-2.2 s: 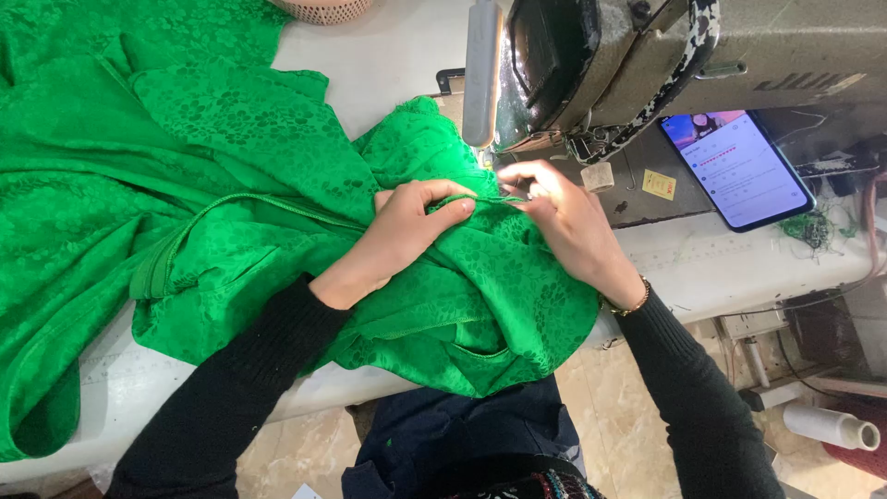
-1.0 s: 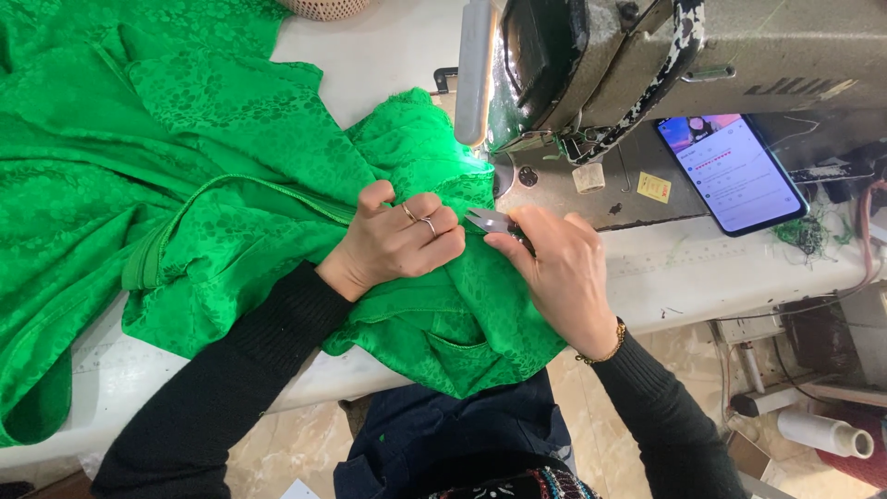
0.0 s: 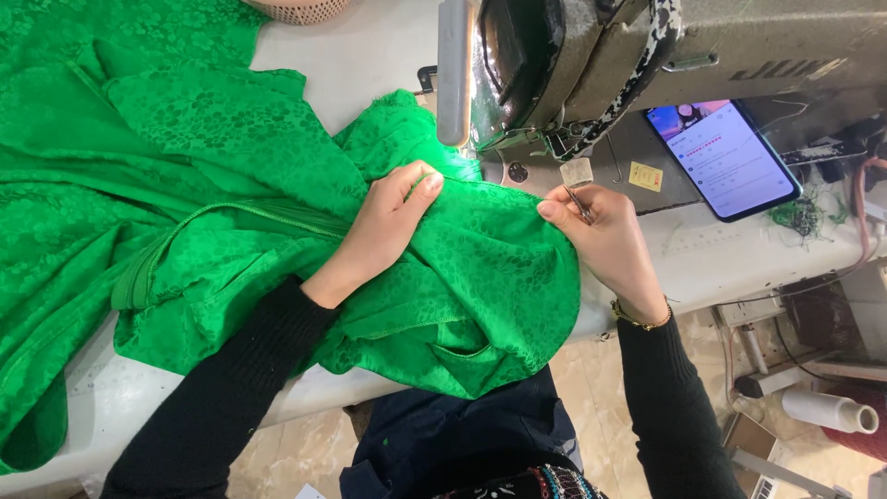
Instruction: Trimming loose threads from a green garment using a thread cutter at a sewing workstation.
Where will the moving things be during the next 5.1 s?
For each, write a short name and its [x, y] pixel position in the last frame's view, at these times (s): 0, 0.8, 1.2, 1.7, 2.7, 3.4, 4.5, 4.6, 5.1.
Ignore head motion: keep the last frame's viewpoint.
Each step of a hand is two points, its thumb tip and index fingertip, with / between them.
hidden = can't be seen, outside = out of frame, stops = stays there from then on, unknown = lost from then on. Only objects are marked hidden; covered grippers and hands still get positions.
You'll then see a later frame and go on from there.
green patterned garment: [266, 219] [271, 224] [264, 236] stops
metal thread cutter: [582, 208] [598, 207] [603, 210] [491, 234] [486, 231] [481, 233] [491, 238] [490, 237] [498, 237]
left hand: [437, 175]/[431, 207] [463, 196]/[429, 185] [446, 196]/[437, 207] [467, 208]/[448, 228] [454, 207]/[422, 236] [454, 211]/[423, 241] [462, 218]/[462, 214] [462, 221]/[461, 212] [469, 225]/[467, 216]
right hand: [542, 205]/[546, 207] [561, 205]/[567, 202] [582, 207]/[597, 190] [493, 241]/[474, 192] [485, 242]/[471, 195] [479, 241]/[464, 202] [489, 247]/[475, 199] [489, 247]/[476, 199] [495, 242]/[478, 204]

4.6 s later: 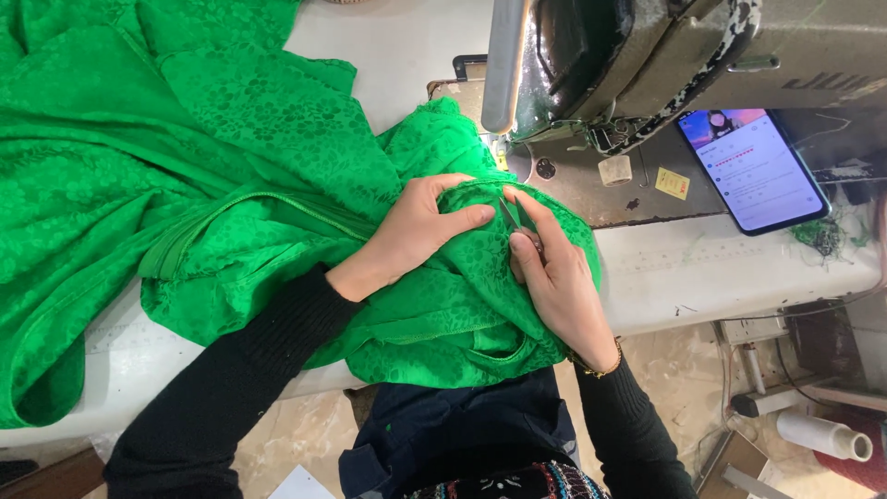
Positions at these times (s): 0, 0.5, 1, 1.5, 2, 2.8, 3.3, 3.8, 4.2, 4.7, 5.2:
metal thread cutter: [520, 227] [528, 228] [565, 243] [539, 227] [535, 223] [572, 233] [567, 299] [571, 248] [524, 233] stops
left hand: [495, 208]/[494, 200] [502, 213]/[500, 204] [503, 210]/[497, 213] [485, 188]/[482, 212] [487, 191]/[478, 216] [483, 190]/[476, 186] [513, 221]/[518, 251] [473, 204]/[487, 198] [478, 210]/[492, 206] [482, 211]/[492, 211] [481, 219]/[492, 217]
right hand: [518, 238]/[509, 189] [525, 233]/[510, 193] [568, 212]/[537, 189] [518, 233]/[533, 216] [518, 227]/[535, 215] [538, 220]/[557, 222] [550, 241]/[541, 243] [550, 234]/[556, 206] [511, 237]/[498, 240] [514, 237]/[503, 240] [530, 237]/[502, 234]

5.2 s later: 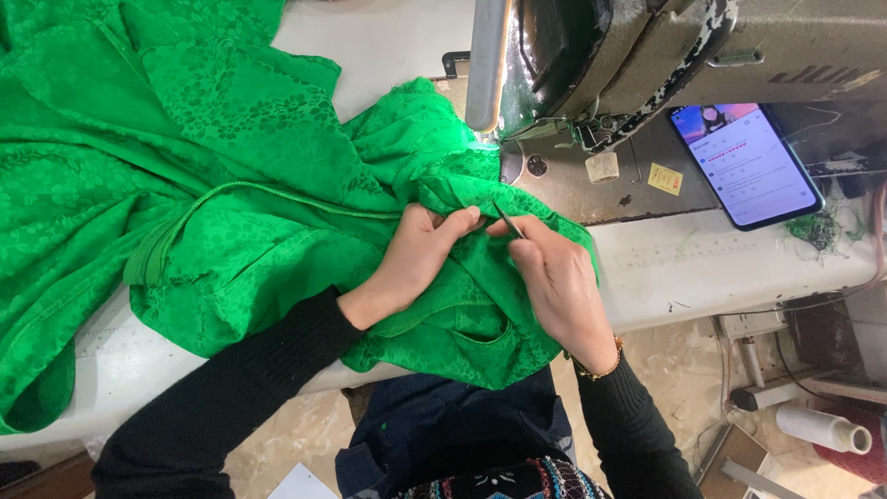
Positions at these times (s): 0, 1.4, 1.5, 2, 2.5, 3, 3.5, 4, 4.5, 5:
metal thread cutter: [514, 229] [510, 227] [510, 226] [543, 250] [591, 245] [582, 266] [575, 247] [518, 250] [566, 253] [584, 245]
left hand: [472, 217]/[483, 215] [482, 219]/[483, 245] [481, 220]/[483, 247] [482, 226]/[493, 222] [486, 221]/[507, 225] [524, 254]/[546, 238] [516, 228]/[508, 238] [515, 226]/[505, 241] [519, 253]/[498, 214] [487, 222]/[490, 218]
right hand: [519, 235]/[491, 232] [494, 234]/[518, 239] [495, 231]/[517, 239] [494, 235]/[503, 208] [553, 217]/[560, 223] [535, 239]/[546, 241] [551, 257]/[564, 214] [517, 256]/[527, 264] [529, 263]/[535, 247] [547, 237]/[550, 236]

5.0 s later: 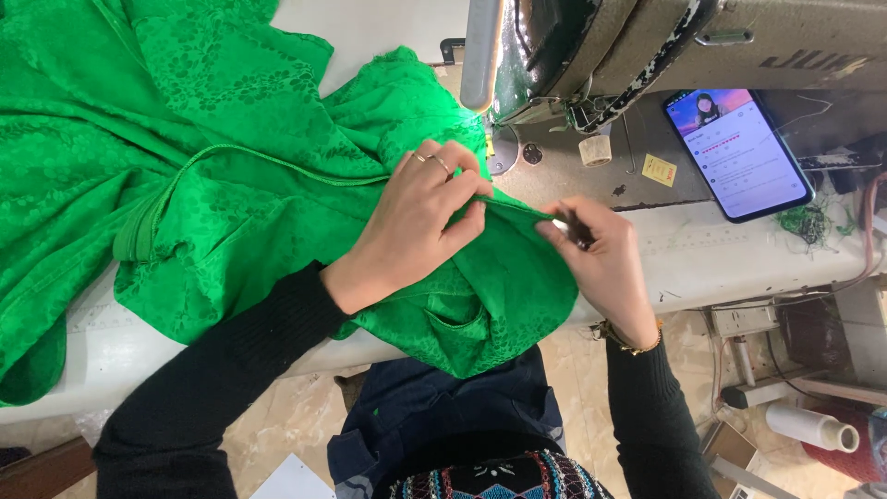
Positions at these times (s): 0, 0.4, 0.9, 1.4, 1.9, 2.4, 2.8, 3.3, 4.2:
metal thread cutter: [574, 230] [587, 214] [510, 233] [507, 231] [507, 232] [518, 223] [557, 215] [561, 236] [527, 225]
left hand: [478, 204]/[481, 199] [474, 197]/[480, 206] [476, 195]/[482, 210] [478, 194]/[480, 214] [478, 195]/[482, 213] [481, 198]/[486, 212] [475, 195]/[479, 211] [518, 233]/[532, 224] [510, 207]/[507, 211]
right hand: [538, 222]/[540, 221] [550, 207]/[577, 171] [499, 241]/[494, 198] [495, 240]/[494, 199] [499, 240]/[494, 202] [478, 221]/[491, 205] [529, 202]/[538, 204] [521, 227]/[536, 226] [531, 210]/[543, 240]

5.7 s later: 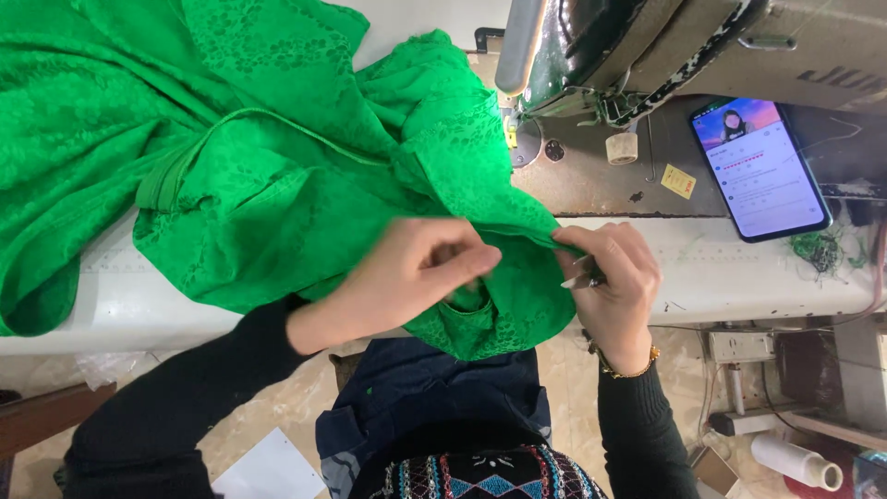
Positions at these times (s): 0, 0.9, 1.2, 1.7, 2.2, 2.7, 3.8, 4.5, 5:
metal thread cutter: [585, 273] [610, 249] [570, 250] [476, 217] [589, 245] [578, 249] [548, 234] [540, 231] [541, 228]
left hand: [496, 261]/[489, 274] [511, 204]/[515, 197] [511, 209]/[518, 207] [493, 215]/[493, 212] [513, 208]/[512, 216] [519, 221]/[515, 210] [512, 231]/[507, 210] [514, 229]/[506, 201] [510, 240]/[504, 213]
right hand: [557, 238]/[557, 236] [567, 238]/[587, 210] [526, 240]/[537, 206] [442, 214]/[455, 199] [547, 220]/[554, 224] [572, 255]/[560, 218] [540, 243]/[538, 200] stops

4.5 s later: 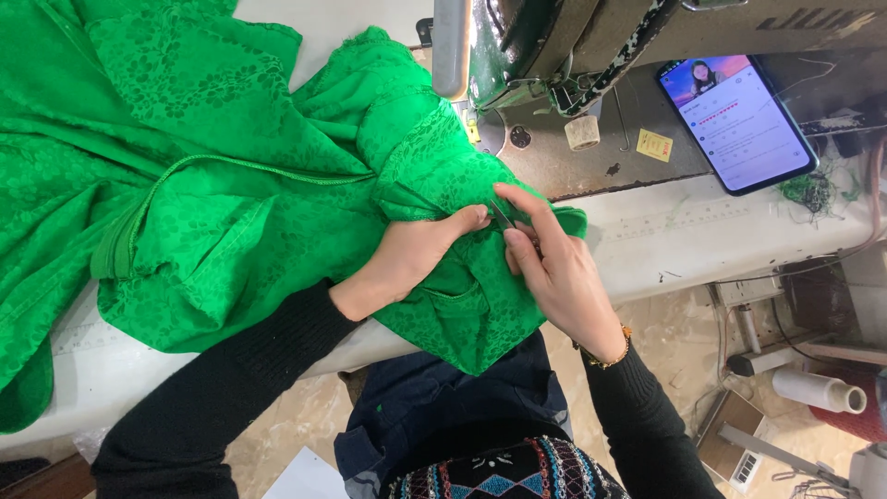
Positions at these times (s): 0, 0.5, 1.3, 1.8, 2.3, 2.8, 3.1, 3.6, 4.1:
metal thread cutter: [510, 225] [511, 221] [539, 209] [578, 210] [531, 207] [553, 217] [560, 249] [572, 207] [538, 229]
left hand: [486, 224]/[474, 195] [483, 237]/[475, 207] [490, 202]/[489, 203] [471, 189]/[484, 202] [475, 190]/[487, 204] [475, 189]/[489, 201] [481, 260]/[492, 220] [491, 196]/[502, 204] [488, 191]/[499, 209]
right hand: [512, 232]/[499, 187] [516, 232]/[499, 187] [501, 201]/[512, 198] [552, 220]/[566, 188] [512, 217]/[534, 199] [514, 246]/[535, 190] [522, 234]/[519, 226] [559, 214]/[574, 177] [533, 235]/[521, 219]

